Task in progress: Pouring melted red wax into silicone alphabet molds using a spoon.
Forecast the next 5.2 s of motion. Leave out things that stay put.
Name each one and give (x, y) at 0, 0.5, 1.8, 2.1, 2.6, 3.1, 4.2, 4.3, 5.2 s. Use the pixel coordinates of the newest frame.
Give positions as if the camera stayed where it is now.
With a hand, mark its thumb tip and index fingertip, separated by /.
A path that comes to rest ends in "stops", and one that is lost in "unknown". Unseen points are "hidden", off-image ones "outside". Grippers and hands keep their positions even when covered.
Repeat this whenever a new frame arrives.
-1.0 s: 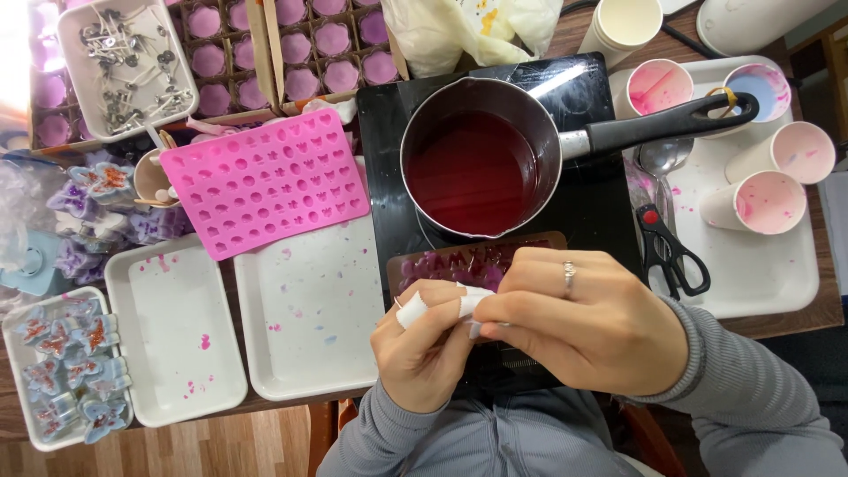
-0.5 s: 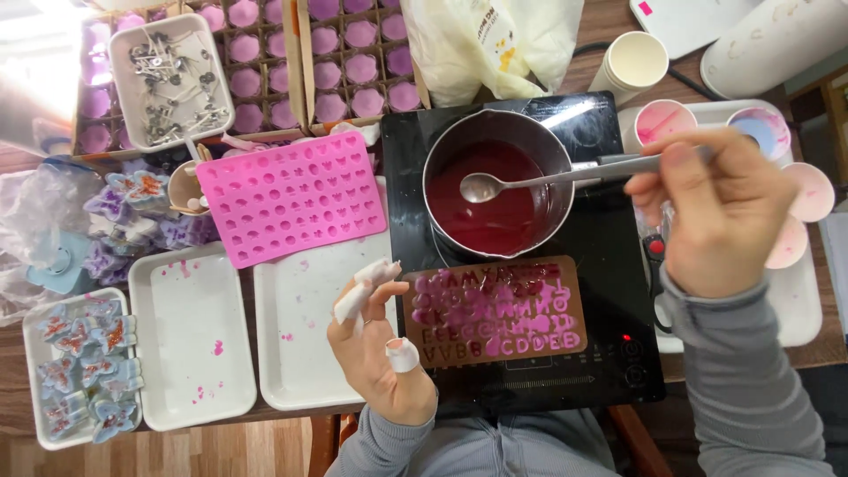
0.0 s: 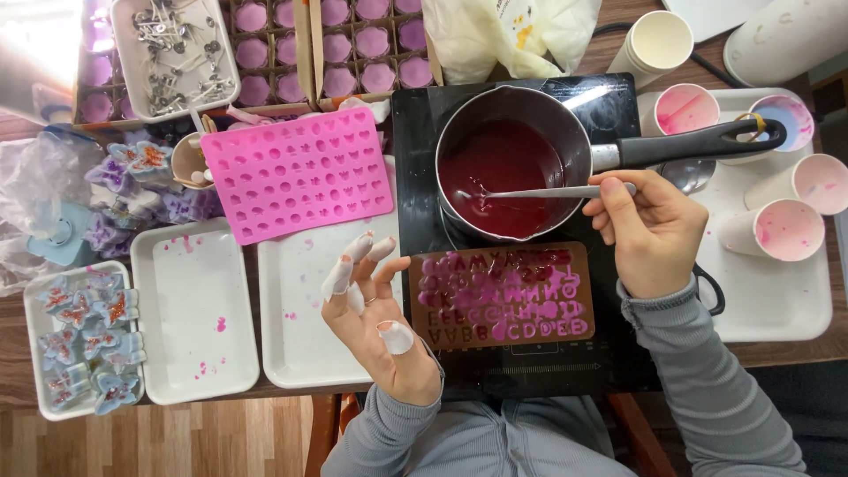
long metal spoon: (546, 192) (542, 193) (559, 198) (560, 195) (567, 203) (556, 260) (526, 283) (526, 284) (533, 285)
left hand: (389, 316)/(341, 259) (392, 316)/(352, 260) (407, 310)/(376, 238) (405, 311)/(376, 238) (397, 314)/(370, 243) (386, 317)/(366, 255) (378, 322)/(363, 263) (376, 323)/(362, 263) (369, 326)/(356, 264)
right hand: (611, 180)/(596, 180) (626, 185)/(612, 184) (664, 199)/(644, 197) (665, 195)/(645, 193) (678, 203)/(659, 201) (650, 242)/(633, 243) (592, 254)/(579, 256) (592, 255)/(579, 257) (603, 256)/(589, 263)

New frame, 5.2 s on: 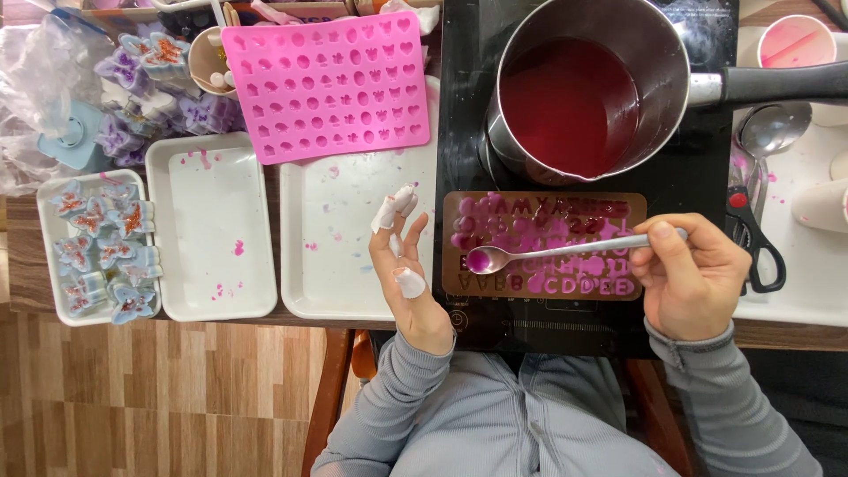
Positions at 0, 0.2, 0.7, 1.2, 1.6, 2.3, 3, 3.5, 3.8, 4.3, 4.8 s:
long metal spoon: (575, 249) (589, 246) (592, 251) (586, 258) (586, 261) (587, 277) (585, 286) (558, 291) (545, 276) (520, 248) (492, 218)
left hand: (398, 267)/(388, 201) (399, 266)/(388, 199) (406, 266)/(393, 196) (405, 265)/(393, 195) (405, 264)/(393, 196) (404, 262)/(392, 195) (408, 261)/(394, 192) (431, 251)/(425, 195) (502, 290)/(503, 253) (500, 294)/(509, 264) (494, 228)/(489, 212)
right hand: (664, 225)/(645, 232) (685, 221)/(666, 230) (684, 223)/(664, 232) (670, 229)/(652, 238) (670, 236)/(654, 245) (671, 258)/(660, 258) (664, 270)/(657, 264) (615, 281)/(618, 277) (550, 294)/(557, 282) (532, 277)/(539, 266) (589, 196)/(597, 148)

